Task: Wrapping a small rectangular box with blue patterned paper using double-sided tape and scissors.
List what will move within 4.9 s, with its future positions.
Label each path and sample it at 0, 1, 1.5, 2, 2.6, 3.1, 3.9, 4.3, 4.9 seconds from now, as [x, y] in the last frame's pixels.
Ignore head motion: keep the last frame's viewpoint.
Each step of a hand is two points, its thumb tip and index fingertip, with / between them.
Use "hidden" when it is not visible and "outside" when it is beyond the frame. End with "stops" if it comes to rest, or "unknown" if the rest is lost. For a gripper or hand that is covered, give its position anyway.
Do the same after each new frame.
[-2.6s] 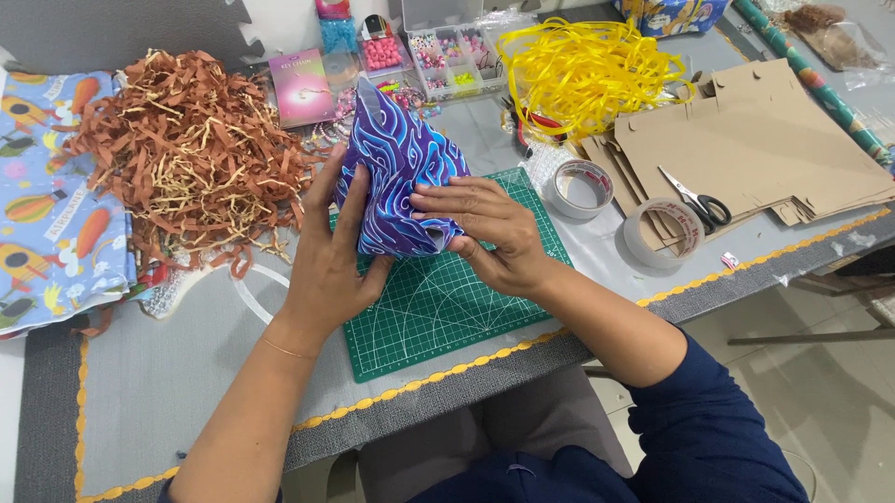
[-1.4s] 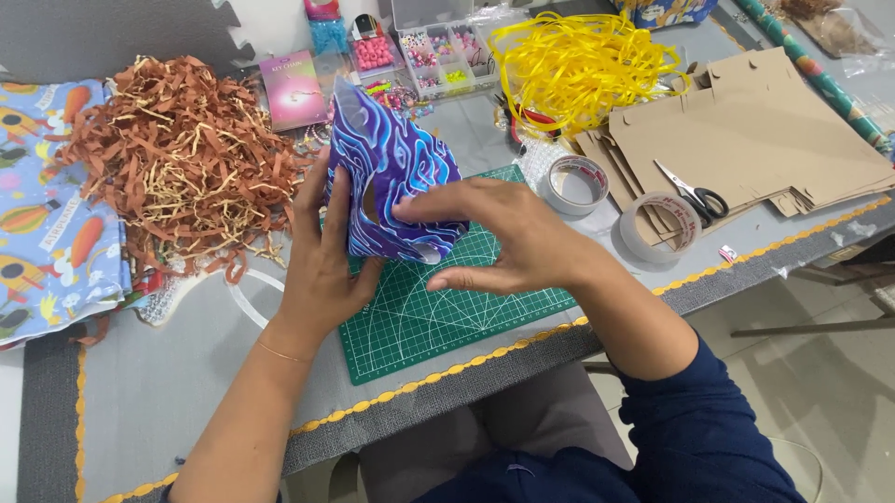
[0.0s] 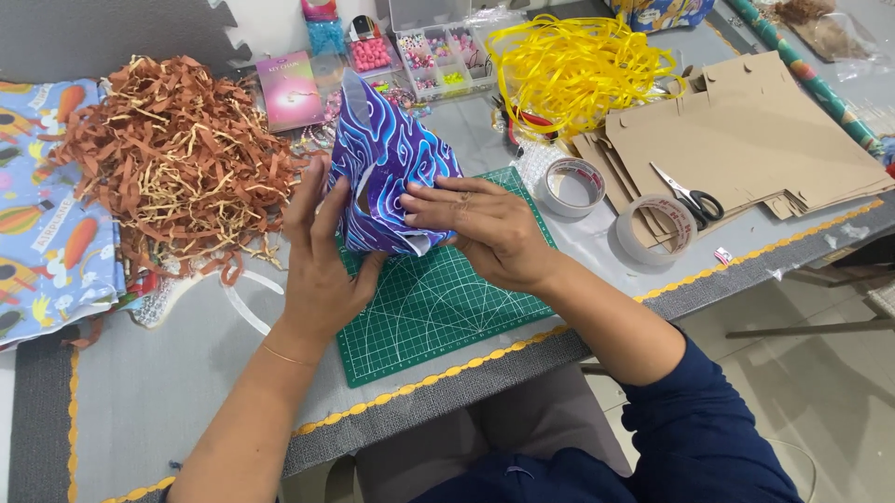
box in blue patterned wrapping paper: [393, 182] [386, 173] [389, 172] [395, 164] [391, 154] [387, 144] [386, 175] stops
left hand: [391, 237]/[342, 180] [382, 234]/[310, 180] [386, 230]/[321, 177] [425, 235]/[374, 161] [431, 211]/[394, 215] [444, 182]/[397, 198] [380, 223]/[342, 174] [381, 228]/[350, 179] [379, 225]/[354, 173]
right hand: [435, 238]/[410, 221] [419, 237]/[403, 187] [414, 227]/[404, 183] [416, 221]/[403, 187] [423, 213]/[407, 190] [427, 212]/[418, 179] [421, 203]/[405, 189] [427, 227]/[395, 206] [409, 240]/[397, 216]

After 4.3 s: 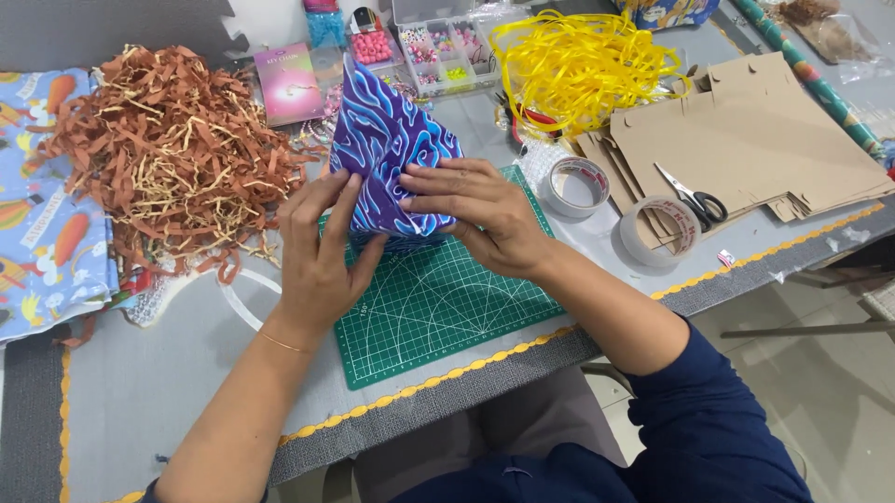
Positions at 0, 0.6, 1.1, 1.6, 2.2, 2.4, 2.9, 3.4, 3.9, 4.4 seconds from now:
box in blue patterned wrapping paper: [394, 170] [390, 168] [391, 168] [394, 175] [393, 179] [395, 179] [379, 180] [380, 183] [397, 177] [400, 180]
left hand: [386, 228]/[355, 178] [385, 225]/[360, 171] [388, 228]/[361, 177] [393, 231]/[379, 176] [408, 234]/[414, 169] [402, 227]/[408, 163] [398, 222]/[396, 163] [384, 175]/[387, 157] [389, 156]/[364, 102] [391, 166]/[362, 99]
right hand: [437, 229]/[402, 206] [417, 241]/[404, 216] [416, 228]/[401, 223] [411, 240]/[411, 224] [405, 241]/[400, 233] [399, 229]/[424, 230] [400, 200]/[416, 204] [401, 170]/[426, 92] [399, 166]/[411, 79] [405, 134]/[377, 90]

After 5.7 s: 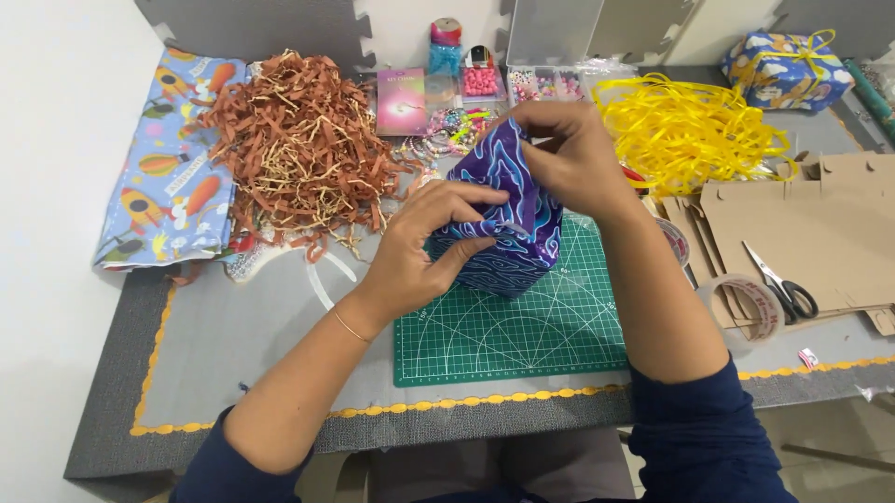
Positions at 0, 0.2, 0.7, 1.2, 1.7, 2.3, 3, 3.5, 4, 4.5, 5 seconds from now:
box in blue patterned wrapping paper: [506, 218] [505, 219] [502, 221] [497, 221] [492, 197] [490, 190] [483, 236] [478, 247] [518, 203] [509, 204] [486, 224]
left hand: [497, 233]/[490, 230] [496, 229]/[498, 225] [487, 215]/[486, 197] [502, 192]/[498, 190] [511, 200]/[466, 139] [478, 159]/[468, 143] [480, 258]/[483, 159] [485, 255]/[487, 184] [492, 249]/[458, 177] [503, 254]/[476, 190] [489, 230]/[471, 147]
right hand: [486, 138]/[483, 133] [500, 132]/[491, 120] [535, 141]/[502, 133] [513, 131]/[507, 145] [513, 103]/[518, 121] [488, 175]/[484, 141] [494, 193]/[482, 173] [519, 214]/[499, 204] [578, 135]/[565, 131] [555, 154]/[537, 139] [525, 191]/[509, 175]

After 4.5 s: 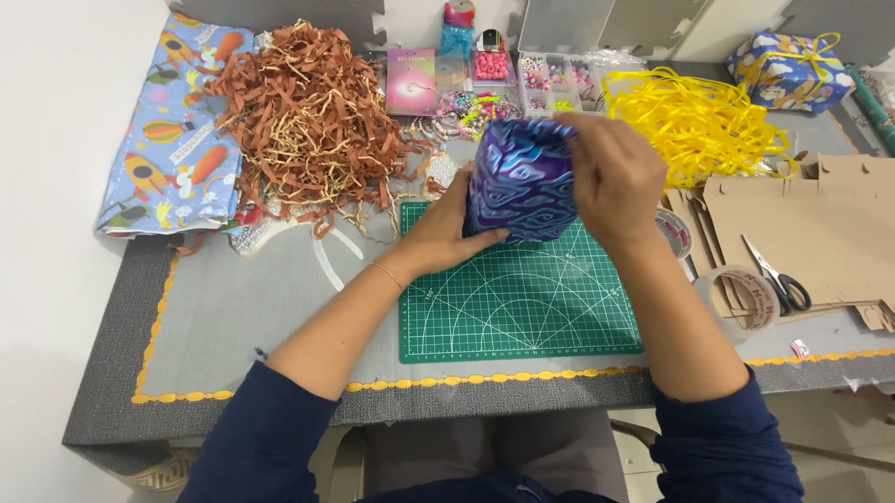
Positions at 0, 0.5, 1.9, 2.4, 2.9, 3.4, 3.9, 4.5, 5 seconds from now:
box in blue patterned wrapping paper: [523, 182] [500, 200] [495, 194] [491, 253] [484, 247] [469, 264] [457, 255] [478, 242] [477, 228]
left hand: [514, 231]/[488, 169] [505, 204]/[494, 118] [487, 186]/[495, 164] [507, 181]/[487, 138] [463, 227]/[419, 173] [485, 281]/[466, 205] [452, 323]/[491, 275] [505, 299]/[503, 289] [502, 272]/[486, 278]
right hand: [573, 132]/[557, 117] [542, 168]/[527, 152] [502, 201]/[499, 190] [538, 231]/[533, 186] [564, 251]/[545, 223] [509, 318]/[504, 306] [499, 308]/[502, 312] [526, 288]/[518, 292] [702, 292]/[720, 283]

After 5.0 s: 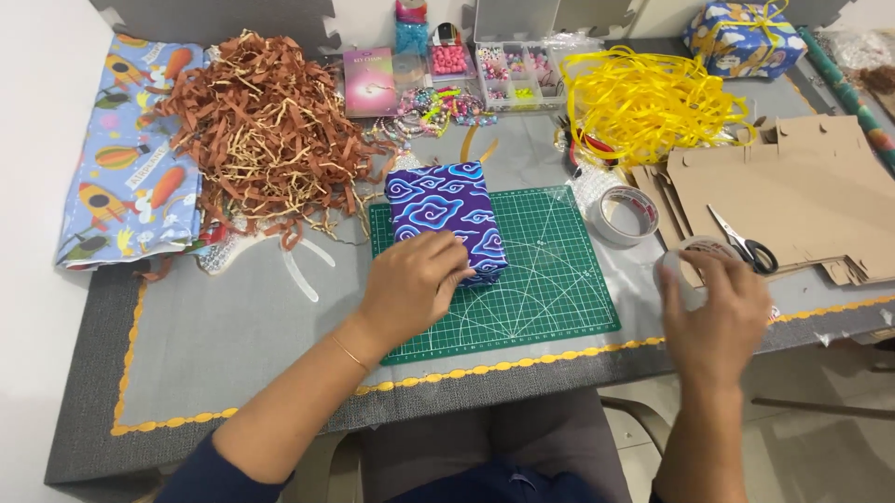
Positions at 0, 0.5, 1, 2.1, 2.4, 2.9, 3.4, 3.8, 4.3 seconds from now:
clear tape roll: [696, 274] [688, 261] [621, 281] [570, 292] [577, 325] [566, 321] [564, 294] [547, 292] [544, 271]
left hand: [470, 266]/[454, 273] [509, 281]/[494, 245] [589, 307]/[593, 243] [590, 336]/[580, 321] [589, 334]/[561, 268] [585, 313]/[598, 280] [587, 286]/[594, 257] [578, 284]/[586, 264] [570, 277]/[580, 244]
right hand: [668, 264]/[683, 254] [679, 297]/[686, 289] [608, 318]/[614, 315] [612, 319]/[613, 321] [620, 313]/[614, 323] [613, 284]/[613, 286] [620, 261]/[623, 261] [661, 250]/[676, 224] [717, 269]/[719, 265]

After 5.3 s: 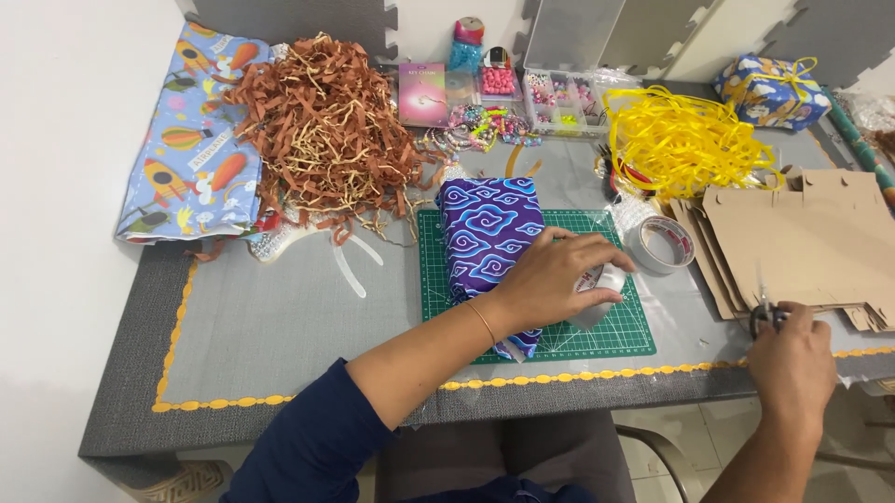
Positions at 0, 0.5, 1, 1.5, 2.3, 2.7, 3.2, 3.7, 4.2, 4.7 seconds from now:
black-handled scissors: [765, 307] [667, 310] [665, 302] [666, 303] [676, 318] [662, 315] [674, 321] [659, 303] stops
left hand: [623, 301]/[632, 273] [619, 305]/[630, 279] [620, 306]/[632, 281] [619, 305]/[632, 280] [618, 304]/[628, 276] [617, 306]/[628, 281] [618, 304]/[630, 276] [617, 303]/[629, 275] [619, 303]/[628, 277] [615, 303]/[628, 222]
right hand: [768, 328]/[785, 313] [668, 345]/[667, 298] [671, 328]/[662, 287] [677, 321]/[662, 291] [681, 348]/[672, 307] [664, 343]/[655, 301] [682, 349]/[667, 304] [662, 333]/[654, 291] [666, 325]/[654, 287] [667, 320]/[665, 282]

